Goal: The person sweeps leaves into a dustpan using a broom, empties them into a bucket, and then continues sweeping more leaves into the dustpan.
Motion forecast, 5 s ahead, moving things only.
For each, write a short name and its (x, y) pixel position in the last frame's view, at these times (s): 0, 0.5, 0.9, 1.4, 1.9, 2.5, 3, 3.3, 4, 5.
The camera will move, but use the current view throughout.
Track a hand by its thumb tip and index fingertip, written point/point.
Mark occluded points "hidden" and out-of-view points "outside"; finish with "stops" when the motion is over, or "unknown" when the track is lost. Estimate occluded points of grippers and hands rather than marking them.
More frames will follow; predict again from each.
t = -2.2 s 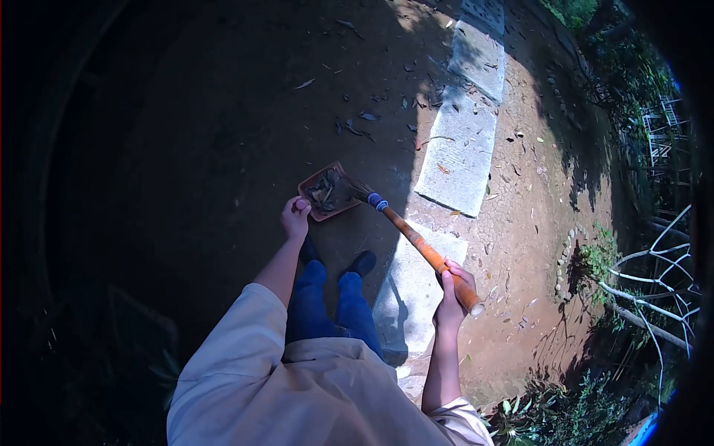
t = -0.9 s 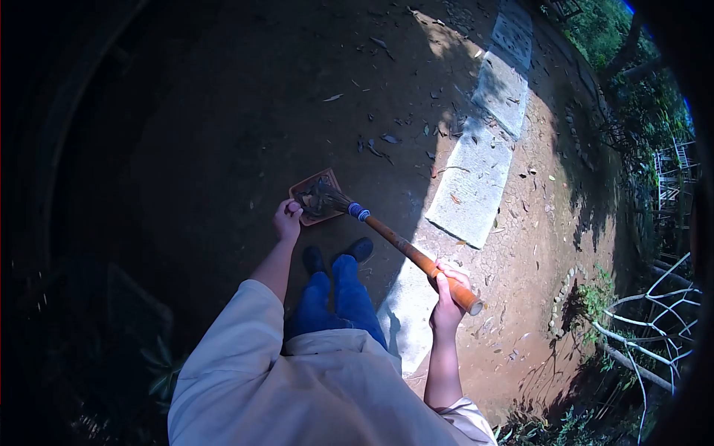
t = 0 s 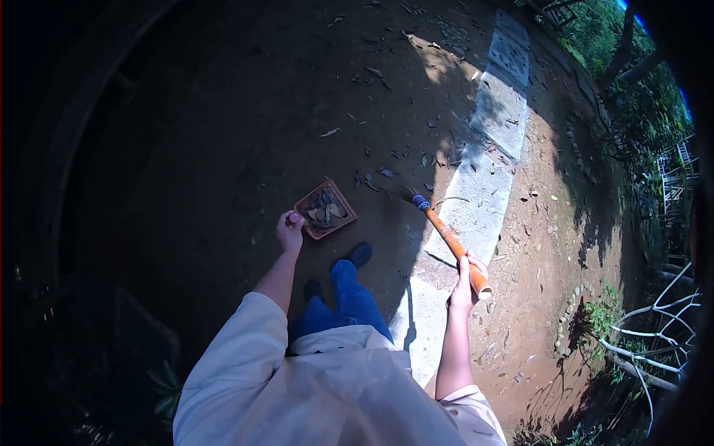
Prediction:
bamboo-handled broom: (443, 232) (440, 173) (422, 177) (447, 176) (402, 179) (397, 155) (406, 120) (404, 106) (382, 88) (365, 94)
orange long-handled dustpan: (324, 211) (338, 180) (342, 179) (338, 174) (327, 172) (314, 157) (314, 137) (318, 135) (312, 134) (304, 138)
pile of dry leaves: (324, 209) (339, 178) (341, 179) (340, 172) (327, 171) (316, 157) (315, 136) (318, 134) (312, 133) (303, 138)
left hand: (302, 220)/(294, 211) (320, 199)/(311, 190) (321, 198)/(312, 189) (318, 196)/(309, 186) (311, 187)/(304, 176) (297, 168)/(290, 159) (298, 153)/(290, 144) (300, 152)/(292, 144) (289, 150)/(281, 143) (289, 158)/(279, 152)
right hand: (463, 260)/(469, 259) (452, 198)/(454, 195) (457, 205)/(463, 201) (467, 207)/(471, 203) (440, 211)/(446, 206) (427, 185)/(433, 178) (431, 143)/(434, 138) (414, 124)/(415, 121) (411, 102)/(413, 96) (397, 106)/(398, 101)

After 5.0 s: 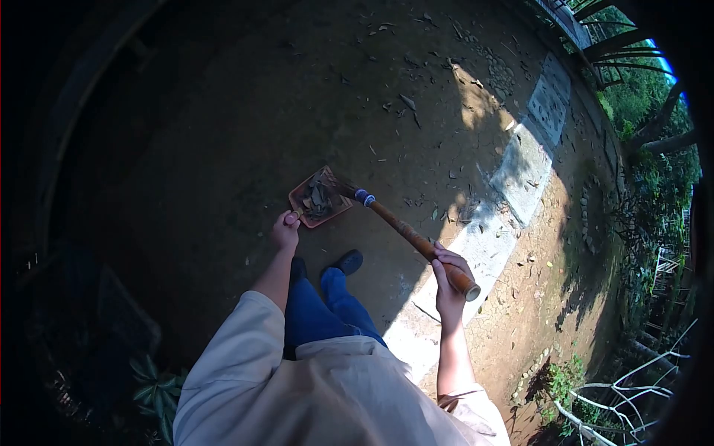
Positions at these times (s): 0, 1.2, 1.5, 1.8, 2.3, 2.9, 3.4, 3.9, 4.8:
bamboo-handled broom: (404, 231) (417, 216) (420, 215) (448, 196) (452, 152) (416, 138) (439, 115) (431, 102) (452, 89)
orange long-handled dustpan: (319, 200) (336, 186) (338, 185) (345, 179) (345, 146) (342, 136) (331, 124) (336, 117) (337, 112)
pile of dry leaves: (318, 200) (334, 186) (338, 185) (346, 178) (347, 144) (342, 134) (331, 122) (337, 115) (338, 110)
left hand: (299, 221)/(289, 210) (319, 208)/(310, 195) (318, 202)/(309, 191) (322, 189)/(314, 179) (331, 161)/(325, 151) (325, 156)/(322, 144) (316, 141)/(312, 132) (323, 140)/(317, 130) (312, 120)/(308, 112)
right hand: (435, 261)/(438, 259) (425, 245)/(428, 242) (443, 252)/(447, 249) (469, 230)/(473, 228) (461, 178)/(463, 175) (448, 176)/(454, 169) (466, 142)/(471, 139) (437, 121)/(439, 117) (485, 115)/(490, 113)

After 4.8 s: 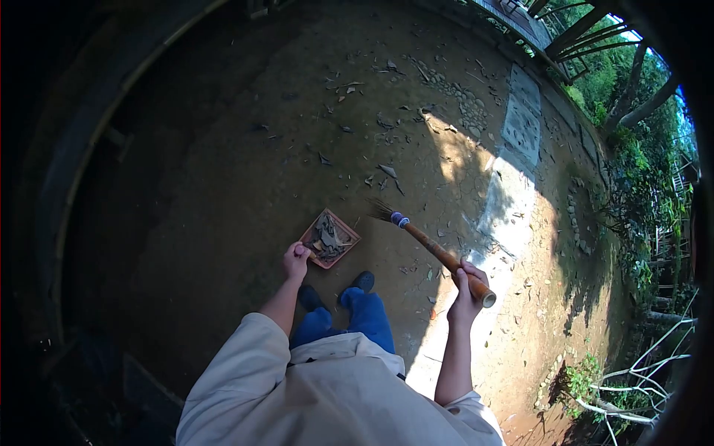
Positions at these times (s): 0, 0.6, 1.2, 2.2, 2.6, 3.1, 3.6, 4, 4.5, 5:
bamboo-handled broom: (432, 246) (461, 179) (440, 167) (464, 172) (435, 187) (438, 181) (439, 167) (424, 146) (398, 164) (417, 140)
orange long-handled dustpan: (328, 240) (343, 199) (358, 187) (353, 201) (350, 202) (349, 200) (346, 197) (334, 185) (323, 185) (326, 183)
pile of dry leaves: (328, 237) (345, 197) (357, 186) (354, 199) (351, 199) (350, 199) (345, 197) (334, 183) (324, 183) (326, 181)
left hand: (308, 252)/(301, 244) (329, 214)/(321, 206) (344, 208)/(337, 201) (341, 219)/(333, 211) (340, 219)/(333, 211) (339, 217)/(330, 209) (332, 213)/(324, 205) (317, 205)/(307, 199) stops
right hand: (461, 271)/(465, 268) (482, 196)/(485, 194) (457, 187)/(458, 184) (478, 188)/(480, 186) (453, 206)/(455, 203) (466, 195)/(468, 189) (475, 180)/(478, 173) (448, 159)/(450, 155) (416, 177)/(417, 174) (443, 150)/(445, 146)

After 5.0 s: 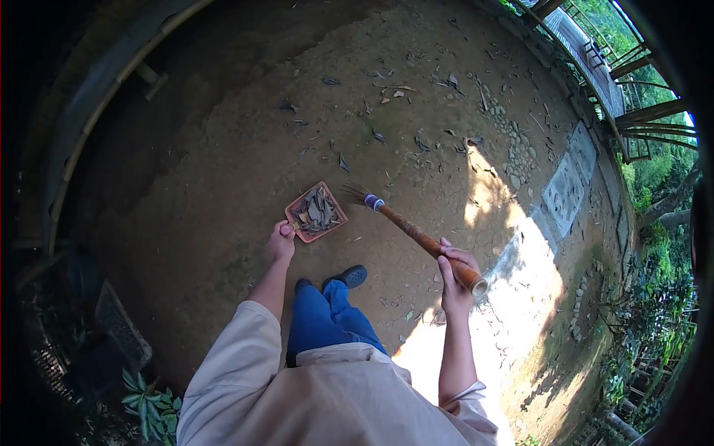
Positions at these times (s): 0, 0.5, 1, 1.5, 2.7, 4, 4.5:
bamboo-handled broom: (413, 232) (398, 231) (423, 241) (429, 199) (357, 138) (337, 116) (274, 58)
orange long-handled dustpan: (315, 213) (316, 214) (321, 213) (318, 187) (288, 163) (293, 153) (250, 133)
pile of dry leaves: (316, 211) (317, 212) (324, 210) (319, 186) (289, 161) (293, 152) (248, 132)
left hand: (293, 233)/(286, 221) (294, 235)/(287, 224) (293, 223)/(286, 213) (288, 202)/(280, 192) (272, 182)/(265, 173) (270, 173)/(262, 165) (225, 149)/(217, 143)
right hand: (441, 257)/(445, 254) (404, 254)/(407, 253) (453, 267)/(458, 263) (463, 230)/(467, 226) (391, 163)/(395, 160) (369, 138)/(376, 127) (317, 59)/(324, 49)

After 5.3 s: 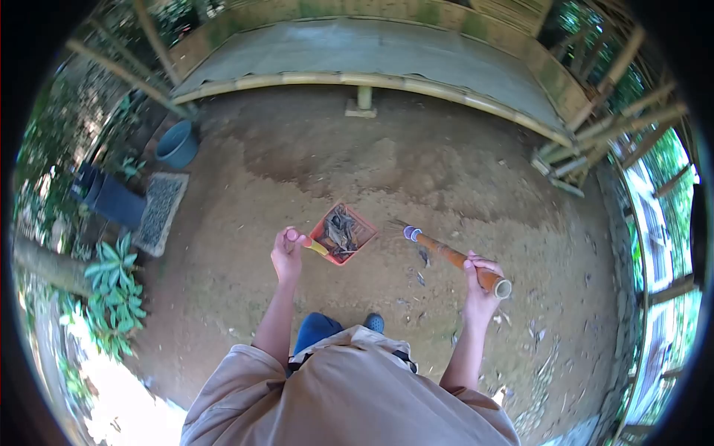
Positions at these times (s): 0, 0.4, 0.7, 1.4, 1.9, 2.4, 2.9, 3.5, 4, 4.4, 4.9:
bamboo-handled broom: (446, 253) (373, 169) (296, 140) (215, 107) (186, 88) (154, 90) (139, 87) (140, 99) (140, 98) (139, 104) (137, 105)
orange long-handled dustpan: (339, 235) (275, 206) (237, 186) (182, 155) (160, 134) (136, 129) (121, 124) (133, 116) (136, 118) stops
pile of dry leaves: (340, 232) (232, 166) (179, 142) (146, 111) (139, 96) (113, 104) (104, 104) (112, 93) (114, 95) (115, 104) (112, 103)
left hand: (301, 238)/(292, 231) (245, 216)/(237, 215) (214, 196)/(208, 196) (164, 165)/(160, 168) (141, 148)/(137, 151) (123, 144)/(120, 147) (115, 132)/(112, 135) (136, 120)/(135, 116) (141, 122)/(140, 119) (140, 130)/(139, 127) (137, 126)/(136, 124)
right hand: (469, 264)/(475, 263) (397, 174)/(403, 170) (311, 133)/(314, 128) (221, 95)/(223, 92) (193, 79)/(194, 77) (159, 81)/(160, 78) (145, 77)/(146, 75) (143, 96)/(143, 94) (142, 96)/(143, 94) (141, 104)/(141, 100) (139, 104)/(139, 102)

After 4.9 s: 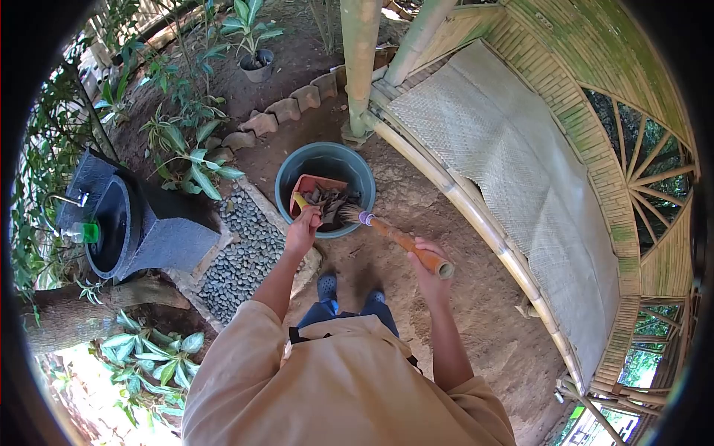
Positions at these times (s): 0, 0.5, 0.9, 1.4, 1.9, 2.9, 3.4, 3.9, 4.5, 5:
bamboo-handled broom: (397, 236) (401, 222) (410, 218) (416, 223) (422, 208) (486, 210) (462, 211) (463, 207) (479, 210) (487, 211)
orange long-handled dustpan: (316, 197) (306, 158) (320, 170) (320, 184) (307, 154) (330, 188) (322, 154) (315, 166) (320, 180) (317, 184)
pile of dry leaves: (328, 205) (314, 206) (349, 207) (365, 225) stops
left hand: (320, 223)/(318, 212) (306, 199)/(311, 191) (316, 223)/(323, 216) (312, 226)/(317, 220) (300, 207)/(309, 201) (312, 176)/(307, 164) (323, 195)/(329, 189) (306, 192)/(314, 183) (307, 186)/(306, 177) (294, 175)/(295, 164)
right hand: (412, 256)/(419, 247) (416, 240)/(425, 233) (429, 235)/(437, 230) (433, 232)/(444, 226) (442, 219)/(455, 211) (531, 214)/(548, 207) (494, 225)/(513, 218) (511, 229)/(532, 222) (541, 240)/(557, 235) (538, 232)/(553, 228)

